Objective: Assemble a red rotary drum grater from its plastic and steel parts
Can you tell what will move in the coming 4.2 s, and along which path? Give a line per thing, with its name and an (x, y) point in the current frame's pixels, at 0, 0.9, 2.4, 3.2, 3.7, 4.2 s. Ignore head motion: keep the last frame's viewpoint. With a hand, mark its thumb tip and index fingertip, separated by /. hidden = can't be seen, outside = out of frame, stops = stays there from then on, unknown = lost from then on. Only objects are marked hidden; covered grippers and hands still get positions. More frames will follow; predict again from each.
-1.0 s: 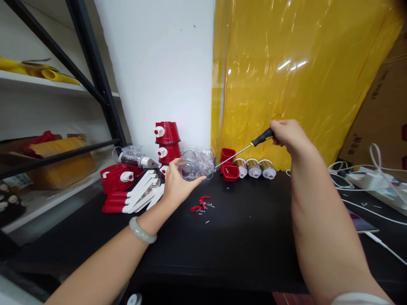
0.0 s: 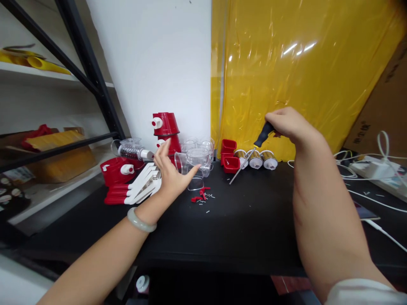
black and yellow screwdriver: (261, 138) (250, 152) (248, 153) (253, 127) (247, 130) (245, 131)
left hand: (199, 168)/(178, 146) (214, 196)/(214, 199) (211, 193)/(216, 191) (196, 160)/(199, 163) stops

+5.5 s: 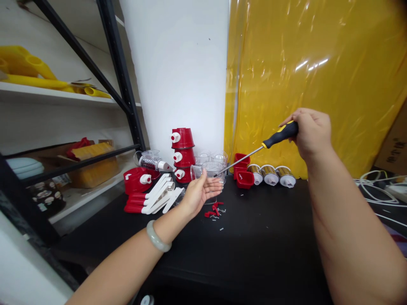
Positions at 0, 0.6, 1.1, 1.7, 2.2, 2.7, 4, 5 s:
black and yellow screwdriver: (261, 147) (289, 136) (286, 138) (282, 140) (277, 143) (268, 147) (256, 157) (257, 157)
clear plastic grater housing: (208, 173) (208, 178) (210, 178) (216, 177) (216, 177) (215, 177) (211, 177) (211, 176)
small steel screw: (215, 175) (233, 157) (230, 161) (231, 163) (232, 165) hidden hidden hidden
left hand: (207, 169)/(219, 182) (204, 174)/(195, 166) (212, 189)/(203, 175) (214, 192)/(207, 170) (215, 192)/(206, 170) (214, 192)/(208, 170) (207, 192)/(204, 170) (208, 190)/(204, 168)
right hand: (294, 120)/(287, 125) (333, 115)/(324, 116) (331, 114)/(320, 115) (323, 118)/(311, 119) (314, 119)/(304, 122) (297, 121)/(291, 129) (277, 143)/(277, 144) (276, 141)/(276, 142)

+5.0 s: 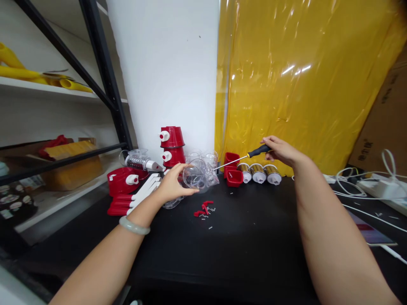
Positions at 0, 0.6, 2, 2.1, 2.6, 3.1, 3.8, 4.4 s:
black and yellow screwdriver: (245, 156) (244, 156) (243, 160) (243, 160) (241, 162) (241, 164) (240, 161) (248, 154)
right hand: (263, 141)/(263, 142) (262, 142)/(263, 142) (258, 145)/(260, 146) (258, 143)/(259, 148) (256, 146)/(256, 151) (258, 150)/(257, 155) (255, 157)/(258, 152) (262, 134)/(264, 136)

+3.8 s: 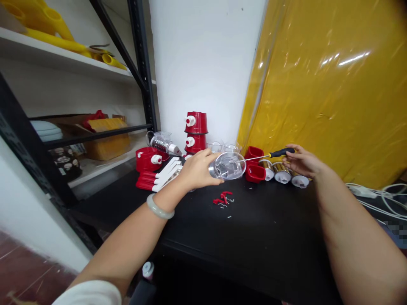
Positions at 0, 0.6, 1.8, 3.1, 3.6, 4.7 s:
black and yellow screwdriver: (265, 156) (278, 149) (268, 151) (275, 148) (274, 147) (269, 149)
left hand: (222, 182)/(222, 154) (223, 176)/(220, 157) (216, 174)/(215, 156) stops
right hand: (285, 154)/(289, 148) (301, 128)/(301, 131) (288, 138)/(287, 136) (310, 126)/(301, 130) (301, 133)/(300, 128) (295, 126)/(291, 134)

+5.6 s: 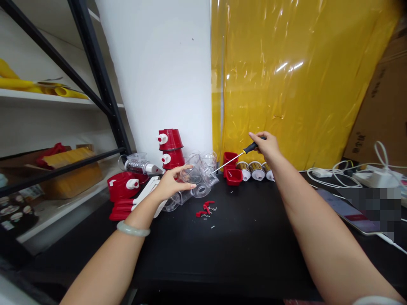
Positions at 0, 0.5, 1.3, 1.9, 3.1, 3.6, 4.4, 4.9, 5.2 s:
right hand: (250, 133)/(256, 137) (252, 134)/(257, 138) (256, 133)/(254, 134) (254, 134)/(255, 140) (254, 137)/(252, 135) (254, 136)/(254, 140) (254, 141)/(251, 137) (255, 141)/(253, 134) (258, 133)/(254, 140)

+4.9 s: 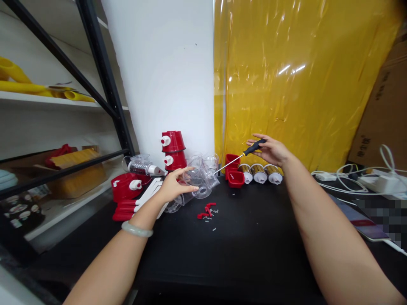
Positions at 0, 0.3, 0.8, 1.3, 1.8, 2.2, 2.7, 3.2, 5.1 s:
black and yellow screwdriver: (242, 155) (242, 157) (242, 155) (241, 155) (242, 154) (243, 151) (243, 154) (241, 154) (271, 135)
clear plastic grater housing: (200, 180) (200, 180) (199, 178) (199, 178) (200, 178) (201, 178) (201, 178) (200, 178) (184, 183)
left hand: (197, 189)/(194, 169) (198, 190)/(195, 169) (197, 188)/(194, 168) (198, 188)/(194, 168) (198, 189)/(194, 169) (197, 188)/(194, 168) (198, 190)/(195, 169) (198, 188)/(194, 169) (170, 169)/(195, 179)
right hand: (257, 143)/(255, 136) (260, 136)/(256, 142) (261, 135)/(255, 138) (256, 140)/(254, 139) (255, 143)/(256, 136) (263, 128)/(258, 136) (258, 137)/(257, 137) (257, 136)/(256, 136) (302, 113)/(302, 115)

